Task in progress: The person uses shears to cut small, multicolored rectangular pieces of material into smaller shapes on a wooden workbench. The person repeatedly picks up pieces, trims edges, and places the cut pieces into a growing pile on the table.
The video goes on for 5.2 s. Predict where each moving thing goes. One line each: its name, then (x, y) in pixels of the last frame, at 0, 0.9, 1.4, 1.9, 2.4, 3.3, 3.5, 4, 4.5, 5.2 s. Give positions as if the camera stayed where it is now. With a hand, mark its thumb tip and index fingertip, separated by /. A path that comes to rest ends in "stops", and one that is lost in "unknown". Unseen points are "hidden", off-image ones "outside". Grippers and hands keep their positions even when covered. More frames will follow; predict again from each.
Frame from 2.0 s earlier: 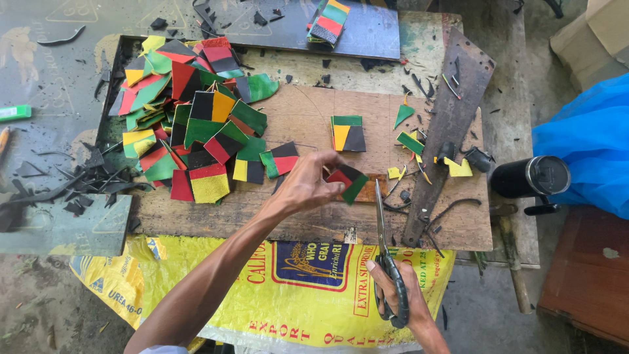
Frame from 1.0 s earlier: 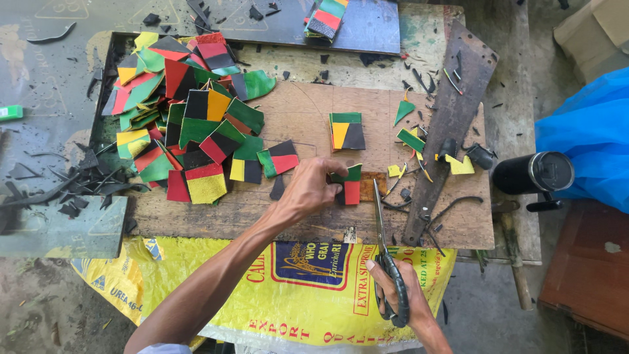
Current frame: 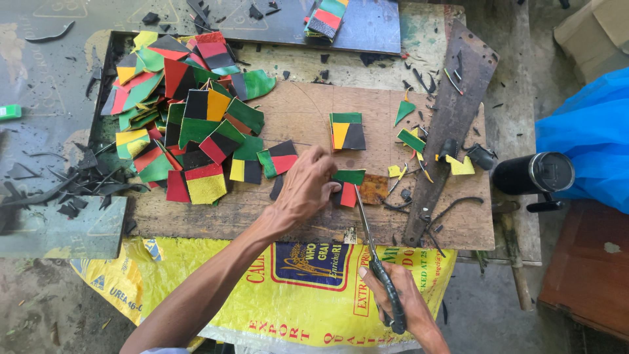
black-handled shears: (375, 263) (375, 261) (377, 264) (376, 261) (374, 261) (376, 265) (375, 264) (374, 262) (392, 255) (384, 262)
green, black and orange-red patch: (347, 188) (345, 183) (345, 184) (345, 183) (345, 182) (347, 184) (347, 184) (350, 181) (355, 182) (352, 161)
left hand: (338, 188)/(333, 168) (334, 207)/(338, 174) (319, 196)/(337, 160) (331, 204)/(338, 170) (333, 203)/(338, 171) (317, 176)/(335, 171) (325, 154)/(338, 148) (341, 178)/(348, 155) (351, 176)/(353, 150) (363, 162)/(362, 145)
right hand: (360, 268)/(375, 289) (360, 270)/(377, 290) (362, 267)/(378, 290) (362, 268)/(378, 289) (359, 269)/(376, 290) (362, 270)/(377, 292) (362, 270)/(377, 292) (361, 269)/(378, 291) (369, 266)/(376, 276) (359, 275)/(365, 274)

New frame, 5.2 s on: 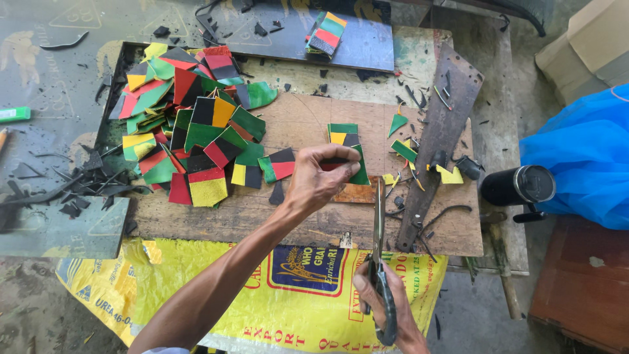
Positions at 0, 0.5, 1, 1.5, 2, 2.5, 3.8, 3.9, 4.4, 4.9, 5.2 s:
green, black and orange-red patch: (349, 166) (366, 190) (369, 196) (369, 198) (369, 200) (373, 201) (342, 187) (342, 187) (343, 193) (342, 187) (343, 188)
left hand: (358, 168)/(357, 153) (379, 200)/(382, 176) (380, 208)/(382, 183) (380, 210)/(383, 184) (380, 211)/(384, 186) (383, 214)/(387, 189) (335, 175)/(336, 166) (336, 176)/(337, 166) (336, 181)/(339, 173) (335, 177)/(336, 168) (337, 175)/(338, 167)
right hand: (354, 278)/(359, 278) (349, 272)/(363, 258) (360, 270)/(367, 274) (365, 273)/(367, 276) (369, 276)/(370, 283) (366, 273)/(369, 289) (361, 269)/(371, 291) (361, 270)/(370, 290) (366, 263)/(373, 287) (364, 270)/(371, 294) (363, 269)/(372, 294)

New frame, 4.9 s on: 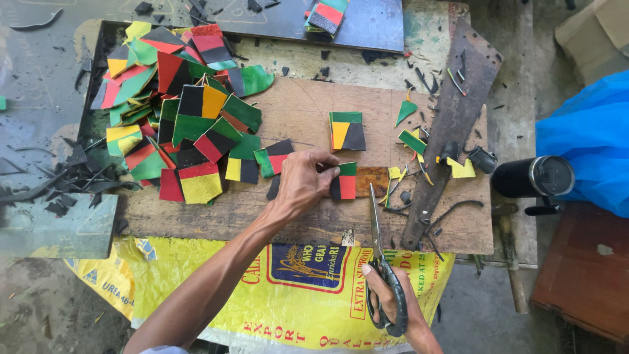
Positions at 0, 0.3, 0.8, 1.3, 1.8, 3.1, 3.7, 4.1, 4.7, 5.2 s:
green, black and orange-red patch: (343, 181) (344, 181) (346, 182) (346, 182) (348, 181) (370, 206) (372, 210) (376, 212) (381, 216) (384, 216)
left hand: (336, 169)/(337, 160) (338, 167)/(339, 158) (338, 167)/(336, 153) (322, 174)/(333, 160) (339, 177)/(349, 155) (377, 205)/(383, 188) (380, 209)/(386, 190) (383, 212)/(389, 192) (387, 215)/(394, 198) (390, 215)/(397, 198)
right hand: (366, 266)/(372, 290) (365, 265)/(374, 290) (357, 269)/(369, 293) (358, 268)/(369, 293) (356, 268)/(368, 291) (354, 272)/(364, 273) (359, 269)/(366, 281) (358, 272)/(368, 280) (371, 271)/(373, 279) (374, 274)/(372, 279)

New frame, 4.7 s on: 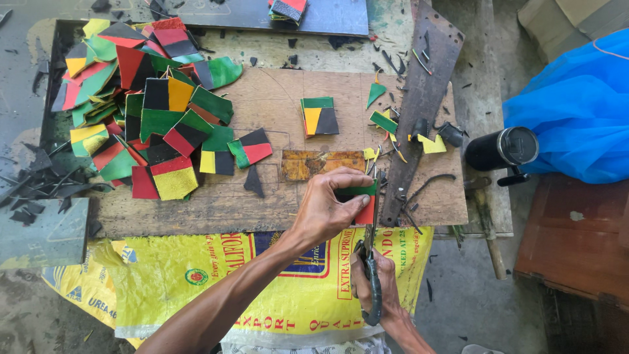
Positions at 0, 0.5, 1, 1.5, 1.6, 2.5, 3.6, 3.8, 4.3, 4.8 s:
black-handled shears: (369, 251) (370, 251) (370, 250) (370, 250) (370, 245) (359, 245) (360, 248) (353, 249) stops
green, black and orange-red patch: (359, 202) (362, 201) (362, 201) (362, 201) (357, 195) (329, 168) (325, 167) (327, 167) (324, 167) (330, 167)
left hand: (365, 200)/(371, 183) (368, 200)/(374, 183) (369, 200)/(374, 183) (368, 199)/(374, 182) (360, 191)/(366, 176) (323, 170)/(333, 141) (320, 191)/(313, 157) (314, 190)/(313, 156) (284, 142)/(303, 126) (319, 165)/(332, 141)
right hand: (354, 258)/(356, 265) (357, 261)/(356, 266) (357, 261)/(356, 269) (353, 254)/(355, 273) (353, 255)/(354, 273) stops

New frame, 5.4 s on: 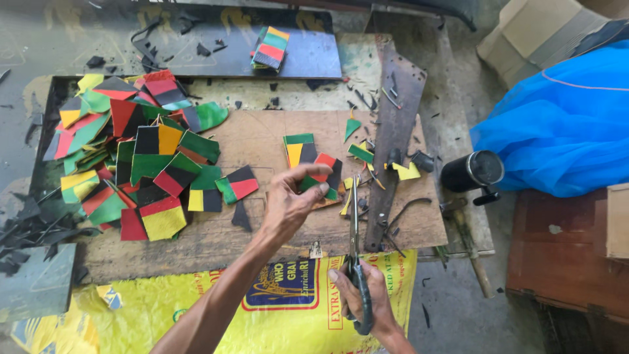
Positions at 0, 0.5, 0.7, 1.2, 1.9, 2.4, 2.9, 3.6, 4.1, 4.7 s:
green, black and orange-red patch: (322, 177) (328, 176) (332, 180) (337, 189) (336, 194) (338, 197) (339, 199) (344, 206) (304, 174) (308, 149)
brown rectangular template strip: (269, 205) (269, 205) (269, 205) (269, 205) (269, 205) (269, 205) (269, 205) (269, 205) (310, 194) (309, 191)
left hand: (327, 189)/(325, 167) (339, 191)/(337, 164) (344, 196)/(342, 167) (348, 206)/(347, 173) (346, 205)/(343, 175) (348, 209)/(346, 179) (348, 210)/(345, 180) (352, 217)/(351, 188) (303, 189)/(299, 167) (306, 148)/(306, 125)
right hand: (332, 273)/(341, 283) (331, 282)/(334, 271) (328, 281)/(334, 269) (330, 276)/(341, 278) (332, 275)/(344, 281) (342, 275)/(345, 280) (346, 278)/(348, 285) (345, 272)/(347, 282) (341, 270)/(347, 289) (338, 273)/(345, 290)

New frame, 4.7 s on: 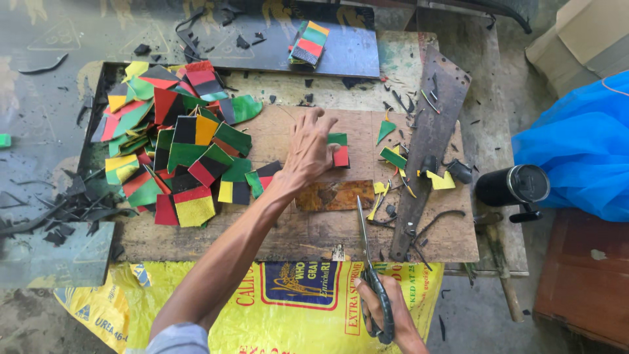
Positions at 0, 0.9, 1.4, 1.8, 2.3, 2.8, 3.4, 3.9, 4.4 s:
green, black and crimson patch: (211, 164) (285, 184) (325, 194) (329, 193) (330, 144) (326, 136) stops
triangular green scrap with yellow back: (385, 129) (385, 129) (385, 129) (385, 129) (385, 129) (385, 129) (405, 130) (401, 139) (397, 148)
rectangular green scrap: (393, 158) (393, 158) (393, 158) (393, 158) (393, 158) (393, 158) (393, 158) (400, 156) (333, 187)
left hand: (334, 150)/(336, 126) (212, 166)/(206, 144) (318, 184)/(315, 171) (319, 184)/(317, 174) (332, 150)/(321, 128) (334, 153)/(327, 131) (398, 139)/(397, 132) (388, 155)/(391, 149) (321, 187)/(326, 179)

